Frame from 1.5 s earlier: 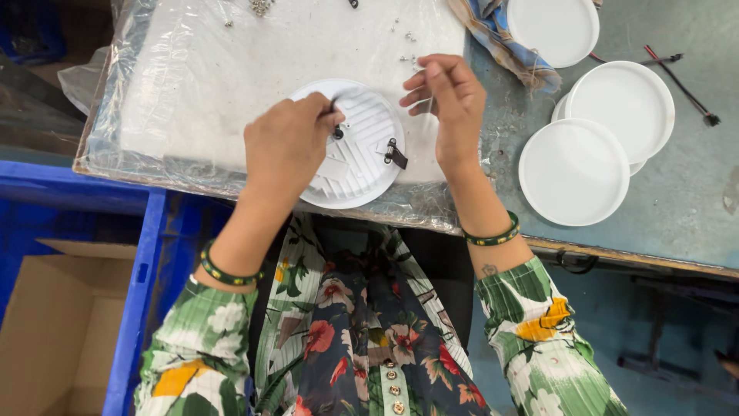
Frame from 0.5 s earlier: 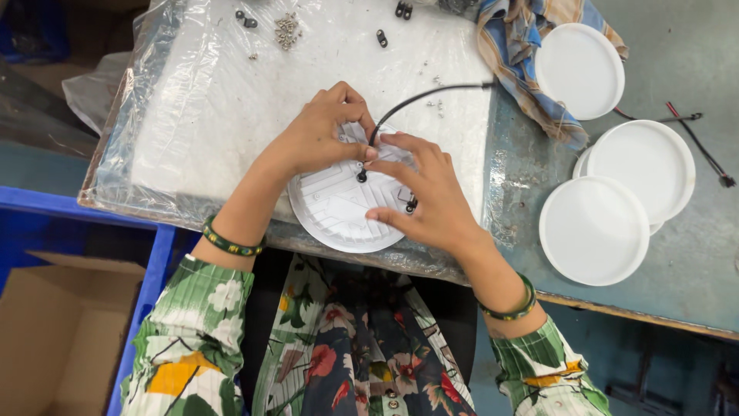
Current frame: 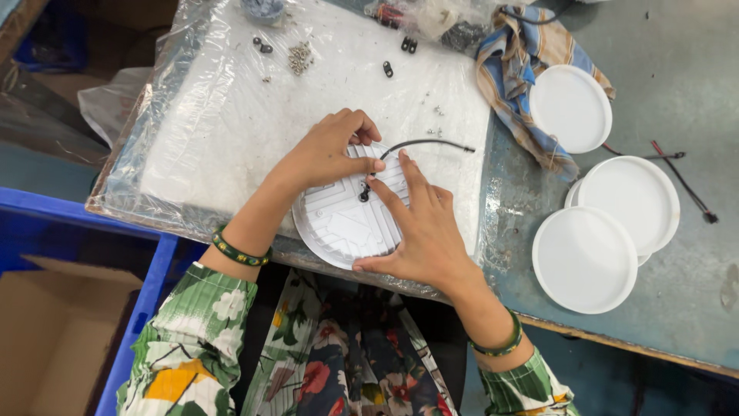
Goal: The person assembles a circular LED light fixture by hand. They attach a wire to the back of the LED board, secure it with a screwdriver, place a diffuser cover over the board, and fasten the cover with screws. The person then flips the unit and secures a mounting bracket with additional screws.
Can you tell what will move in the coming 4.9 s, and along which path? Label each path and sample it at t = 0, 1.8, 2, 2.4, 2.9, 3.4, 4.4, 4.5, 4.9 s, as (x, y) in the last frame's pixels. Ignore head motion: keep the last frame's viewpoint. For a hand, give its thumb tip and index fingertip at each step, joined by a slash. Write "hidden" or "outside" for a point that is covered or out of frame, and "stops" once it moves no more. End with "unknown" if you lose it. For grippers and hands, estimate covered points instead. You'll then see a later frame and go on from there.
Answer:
small black cable clamp: (388, 69) hidden (324, 158) (339, 181) (356, 208) (352, 192) (361, 177) stops
right hand: (354, 272)/(370, 179) (381, 259)/(374, 184) (380, 261)/(371, 180) (382, 266)/(370, 176) stops

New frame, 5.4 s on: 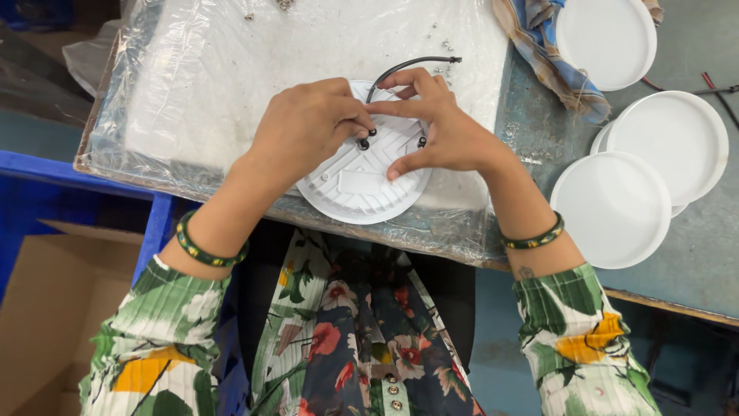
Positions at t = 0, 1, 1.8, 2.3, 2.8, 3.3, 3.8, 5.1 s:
left hand: (363, 127)/(366, 127) (355, 140)/(358, 126) (359, 137)/(362, 123) (358, 137)/(362, 124) (359, 134)/(360, 123) (362, 136)/(365, 124) (364, 140)/(364, 129) (374, 174)/(365, 128)
right hand: (394, 185)/(371, 116) outside outside outside outside outside outside outside

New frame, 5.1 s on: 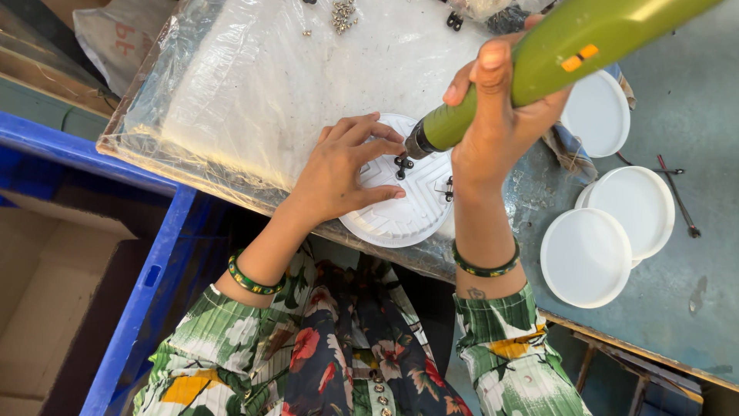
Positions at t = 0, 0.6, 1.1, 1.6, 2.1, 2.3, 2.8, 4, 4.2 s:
green electric screwdriver: (560, 58) (567, 63) (564, 62) (559, 62) (558, 52) (563, 50) (620, 82) (554, 47) (558, 60)
left hand: (399, 197)/(398, 156) (399, 198)/(400, 158) (398, 193)/(401, 159) (399, 192)/(400, 159) (403, 190)/(398, 139) (401, 191)/(396, 143) (398, 194)/(402, 160) stops
right hand: (491, 52)/(520, 32) (515, 98)/(521, 49) (517, 104)/(523, 51) (513, 97)/(516, 49) (468, 86)/(482, 63) (473, 81)/(494, 57) (544, 99)/(557, 76) (495, 81)/(493, 65) (482, 107)/(482, 89)

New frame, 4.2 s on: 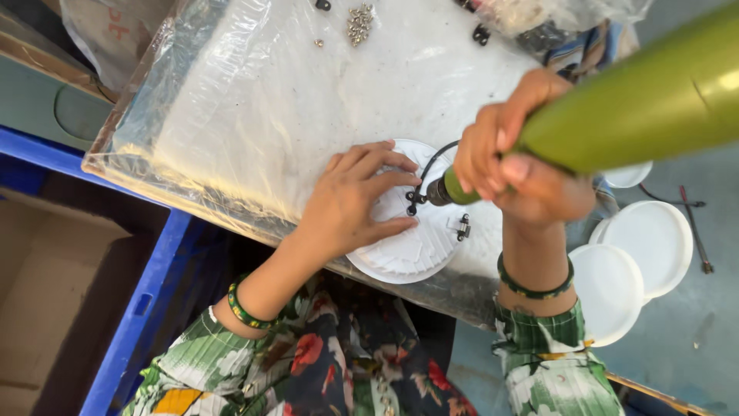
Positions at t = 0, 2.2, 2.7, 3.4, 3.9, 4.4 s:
round white LED light fixture with black cable: (401, 210) (370, 170) (377, 190) (520, 93) (615, 185) (389, 185)
left hand: (407, 223)/(412, 186) (350, 248)/(343, 208) (346, 258)/(343, 224) (351, 263)/(348, 236) (377, 287)/(380, 269) (307, 250)/(314, 210)

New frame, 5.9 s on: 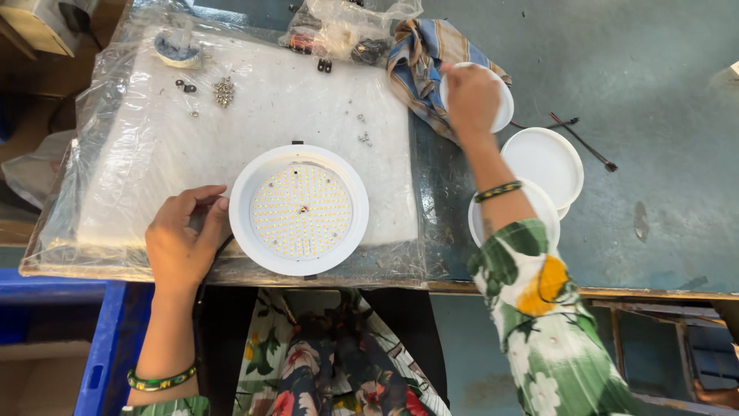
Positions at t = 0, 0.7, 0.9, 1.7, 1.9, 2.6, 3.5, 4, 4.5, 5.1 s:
round white diffuser cover: (514, 220) (523, 219) (518, 228) (337, 212) (307, 218) (274, 210) (292, 212) (289, 211) (287, 215) (288, 206)
left hand: (223, 202)/(215, 191) (216, 182)/(209, 173) (205, 185)/(201, 178) (296, 232)/(303, 199) (283, 233)/(285, 204) (279, 230)/(271, 215) (281, 252)/(248, 207) (281, 250)/(253, 206) (280, 251)/(264, 222) (326, 202)/(301, 154)
right hand: (444, 55)/(453, 71) (506, 174)/(511, 170) (516, 187)/(517, 181) (439, 157)/(428, 145) (417, 178)/(410, 163) (378, 191)/(365, 154) (348, 248)/(360, 205) (344, 250)/(354, 206) (341, 242)/(351, 203) (301, 240)/(313, 153)

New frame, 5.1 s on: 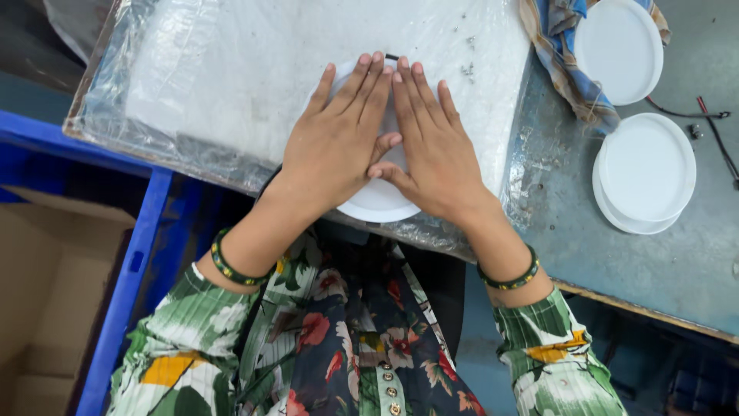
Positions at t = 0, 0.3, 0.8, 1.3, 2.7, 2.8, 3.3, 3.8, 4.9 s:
round white LED light fixture with black cable: (380, 141) (385, 135) (383, 145) (382, 147) (378, 140) (379, 140) (378, 139) (377, 145) (423, 129)
round white diffuser cover: (380, 139) (380, 139) (374, 132) (368, 131) (380, 135) (380, 137) (382, 134) (382, 125) (417, 89)
blue and beige plaid cloth: (561, 55) (561, 55) (561, 55) (562, 1) outside (566, 28) stops
left hand: (398, 136)/(384, 70) (367, 110)/(343, 54) (337, 103)/(317, 64) (334, 103)/(315, 65) (345, 106)/(328, 68) (345, 106)/(328, 69) (346, 105)/(328, 67) (353, 100)/(324, 47) (373, 103)/(372, 32)
right hand: (362, 174)/(401, 72) (382, 152)/(415, 68) (558, 97)/(510, 73) (548, 27)/outside (540, 4)/outside (489, 31)/(502, 17) (451, 50)/(429, 70) (430, 130)/(434, 105) (453, 108)/(480, 55)

